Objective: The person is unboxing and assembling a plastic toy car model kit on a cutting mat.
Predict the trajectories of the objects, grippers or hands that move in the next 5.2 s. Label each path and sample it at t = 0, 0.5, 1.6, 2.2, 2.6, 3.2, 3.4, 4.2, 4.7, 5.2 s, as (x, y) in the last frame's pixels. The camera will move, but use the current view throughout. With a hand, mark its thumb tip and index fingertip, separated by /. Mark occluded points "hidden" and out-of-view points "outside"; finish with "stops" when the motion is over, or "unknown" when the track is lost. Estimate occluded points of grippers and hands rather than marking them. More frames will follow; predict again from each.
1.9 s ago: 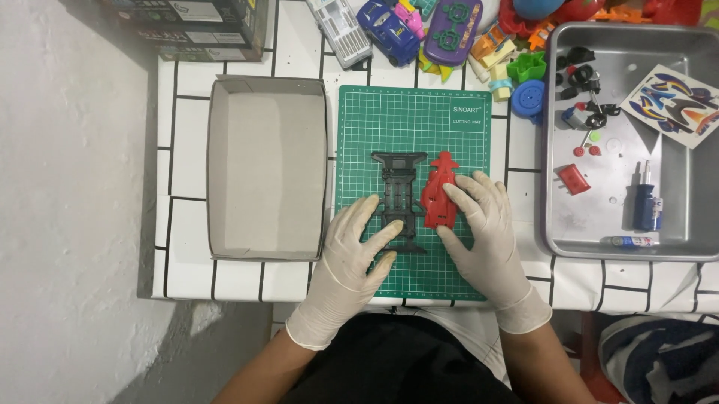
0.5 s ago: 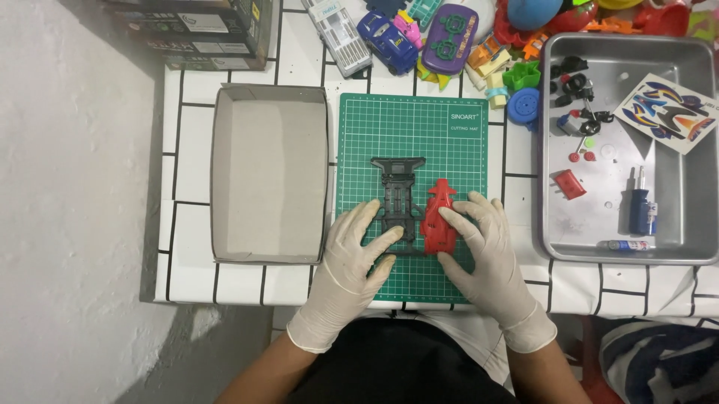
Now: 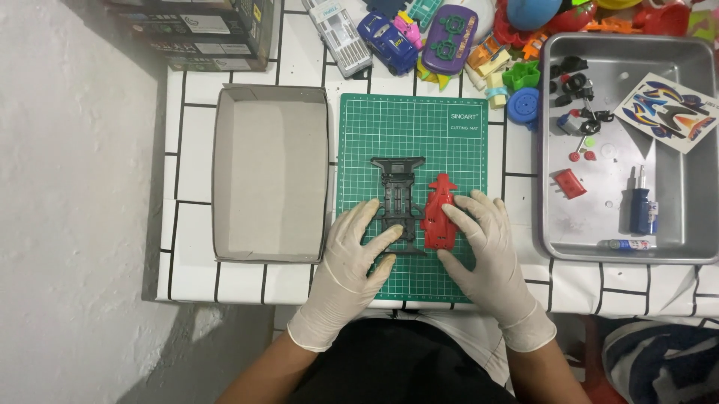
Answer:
red rectangular spoiler: (570, 183) (570, 183) (570, 183) (570, 183) (570, 183) (570, 183) (570, 183) (570, 183) (573, 181) (469, 190)
right hand: (440, 252)/(442, 206) (440, 244)/(446, 202) (440, 239)/(447, 199) (446, 254)/(450, 210) (448, 250)/(455, 203) (450, 245)/(455, 201) (446, 244)/(451, 203) (589, 204)/(609, 171) (570, 200)/(584, 175) (469, 206)/(482, 188)

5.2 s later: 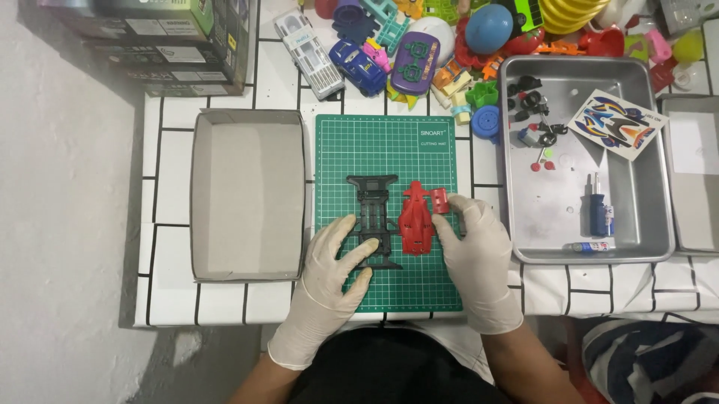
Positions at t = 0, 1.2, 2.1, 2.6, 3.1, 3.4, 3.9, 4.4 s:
small red roller: (535, 167) (535, 167) (537, 165) (546, 166) (544, 176) (542, 178) (543, 126) (538, 126)
right hand: (439, 217)/(451, 199) (553, 169)/(553, 167) (537, 173)/(534, 165) (547, 177)/(544, 165) (552, 182)/(545, 170) (546, 186)/(541, 179) (554, 131)/(546, 120) (553, 130)/(541, 127)

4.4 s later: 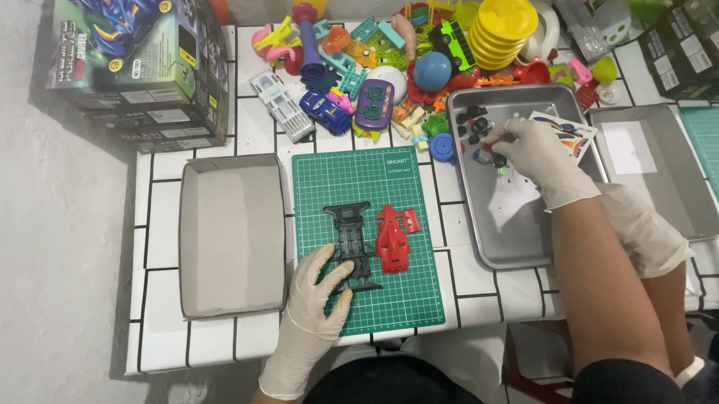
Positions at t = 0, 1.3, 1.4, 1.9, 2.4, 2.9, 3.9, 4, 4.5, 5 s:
small red roller: (486, 146) hidden hidden (490, 143) hidden hidden (355, 184) (327, 200) (311, 217) (315, 218)
right hand: (500, 148)/(490, 147) (493, 153)/(484, 147) (492, 153)/(486, 141) (494, 151)/(492, 137) (487, 154)/(488, 140) (489, 151)/(489, 147) (358, 189)/(357, 185) (332, 204)/(332, 201) (314, 218)/(314, 214) (314, 219)/(314, 214)

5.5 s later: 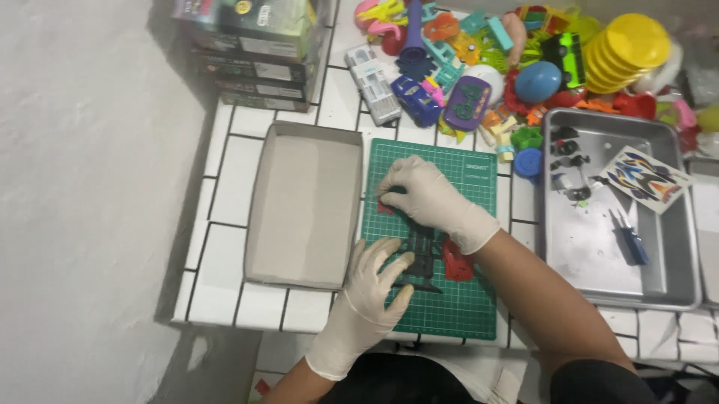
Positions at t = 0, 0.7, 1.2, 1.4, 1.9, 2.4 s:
small red roller: hidden hidden (556, 139) (553, 140) (457, 175) (389, 200)
right hand: (380, 199)/(376, 197) (587, 161)/(565, 143) (562, 144)/(559, 144) (558, 142)/(559, 146) (462, 176)/(463, 176) (388, 198)/(392, 194)

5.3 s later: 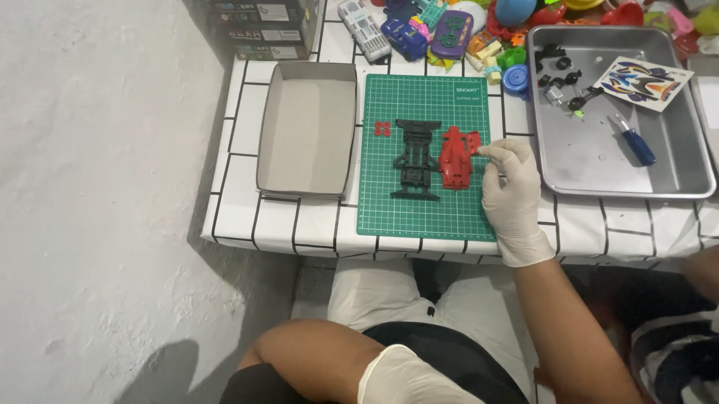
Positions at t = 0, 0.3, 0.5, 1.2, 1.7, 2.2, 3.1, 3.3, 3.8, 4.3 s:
small red body clip: hidden hidden hidden (546, 64) (468, 102) (450, 101) (456, 106) (468, 109) (463, 124) (462, 126)
right hand: (493, 164)/(479, 151) (557, 122)/(550, 98) (556, 87)/(547, 71) (543, 77)/(540, 64) (464, 115)/(461, 92) (459, 125)/(452, 105) (461, 118)/(462, 110) (476, 114)/(476, 109) (473, 126)/(472, 125) (472, 130)/(461, 114)

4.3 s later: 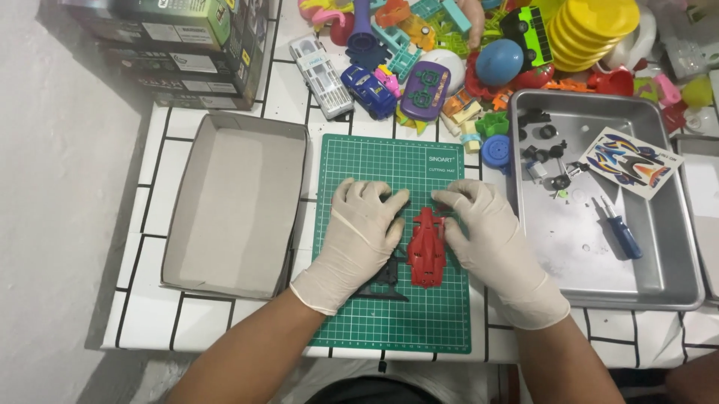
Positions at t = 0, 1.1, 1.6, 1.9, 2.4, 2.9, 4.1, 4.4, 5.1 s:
black toy wheel: (529, 153) (529, 153) (529, 153) (531, 154) (533, 157) (478, 170) (450, 175) stops
black toy wheel: (547, 131) (547, 131) (547, 131) (547, 131) (547, 131) (547, 131) (521, 135) (524, 129) (452, 161)
left hand: (399, 220)/(404, 197) (400, 221)/(404, 195) (407, 214)/(410, 183) (410, 208)/(412, 182) (411, 210)/(412, 186) (411, 211)/(409, 191) stops
right hand: (449, 220)/(436, 199) (453, 226)/(437, 205) (458, 210)/(447, 191) (535, 178)/(539, 156) (532, 158)/(539, 147) (483, 179)/(481, 158) (524, 145)/(513, 129) (527, 137)/(522, 122) (456, 162)/(453, 156)

